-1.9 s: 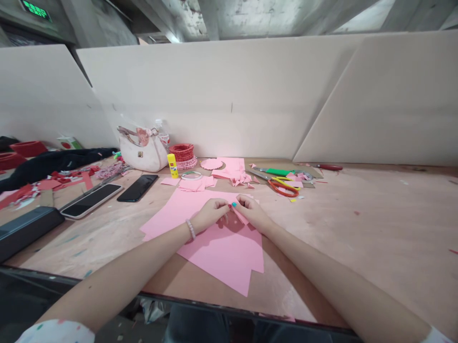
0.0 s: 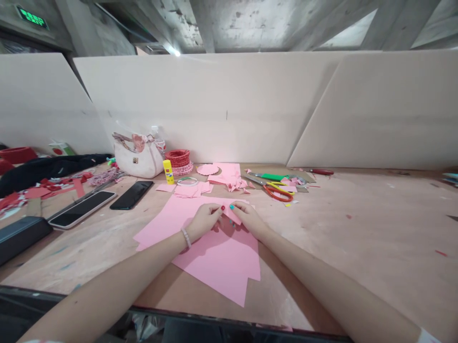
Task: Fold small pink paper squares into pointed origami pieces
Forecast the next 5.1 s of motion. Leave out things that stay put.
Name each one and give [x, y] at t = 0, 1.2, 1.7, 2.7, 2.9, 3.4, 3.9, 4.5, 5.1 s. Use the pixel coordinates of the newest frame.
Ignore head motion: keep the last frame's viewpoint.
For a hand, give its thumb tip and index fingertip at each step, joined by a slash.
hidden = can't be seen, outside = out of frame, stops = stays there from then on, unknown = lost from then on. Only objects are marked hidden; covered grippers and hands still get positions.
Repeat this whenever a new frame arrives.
right hand: [231, 208]/[230, 214] [235, 214]/[230, 218] [240, 212]/[244, 215] [240, 212]/[243, 216] [243, 210]/[244, 214] [237, 209]/[229, 211] [226, 212]/[230, 211] [227, 212]/[230, 213] [230, 210]/[231, 212]

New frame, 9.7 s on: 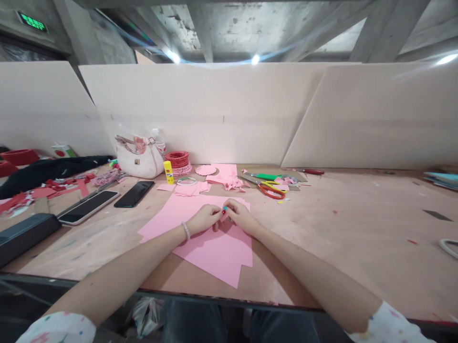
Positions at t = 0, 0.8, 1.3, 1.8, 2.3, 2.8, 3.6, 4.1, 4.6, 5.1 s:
left hand: [226, 211]/[223, 222] [222, 203]/[220, 215] [221, 205]/[221, 219] [222, 209]/[221, 217] [217, 213]/[222, 215] [221, 212]/[222, 216] [218, 211]/[221, 217] [221, 210]/[219, 218] [222, 209]/[216, 219] [223, 213]/[217, 222]

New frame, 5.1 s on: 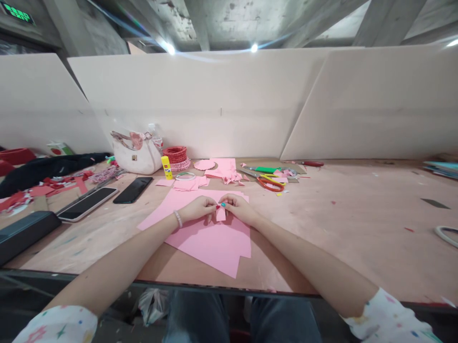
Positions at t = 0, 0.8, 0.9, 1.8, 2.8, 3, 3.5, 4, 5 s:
small pink paper square: [221, 212] [222, 214] [222, 214] [225, 209] [222, 205] [222, 204] [222, 206] [221, 206] [223, 201]
right hand: [221, 204]/[220, 205] [222, 208]/[220, 205] [222, 208]/[220, 205] [227, 201]/[220, 197] [224, 204]/[223, 205] [224, 203]/[225, 201] [224, 203]/[224, 199] [225, 203]/[224, 196] [223, 204]/[221, 195]

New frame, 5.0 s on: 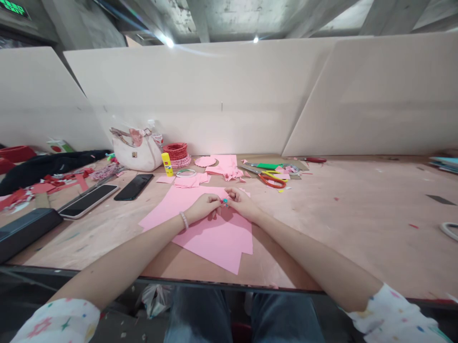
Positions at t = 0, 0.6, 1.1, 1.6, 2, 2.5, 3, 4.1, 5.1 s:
left hand: [223, 202]/[222, 210] [222, 204]/[220, 210] [217, 201]/[217, 206] [216, 197]/[217, 202] [220, 198]/[214, 206] [222, 199]/[219, 209] [222, 197]/[216, 206] [222, 196]/[218, 206] [224, 201]/[227, 199]
right hand: [224, 201]/[222, 192] [225, 205]/[220, 193] [225, 201]/[221, 189] [227, 201]/[223, 184] [225, 197]/[222, 206] [225, 198]/[232, 208] [228, 196]/[230, 207] [227, 197]/[226, 204] [225, 201]/[226, 203]

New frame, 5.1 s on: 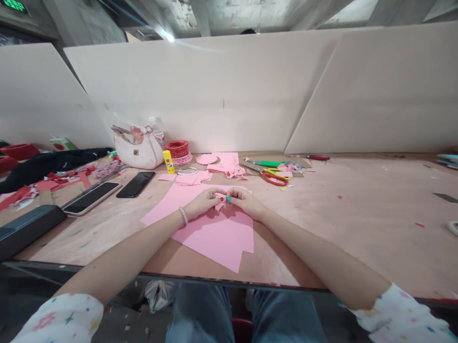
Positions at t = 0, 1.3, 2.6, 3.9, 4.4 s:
right hand: [227, 199]/[228, 200] [230, 191]/[228, 190] [229, 196]/[225, 194] [229, 194]/[228, 195] [232, 198]/[224, 198]

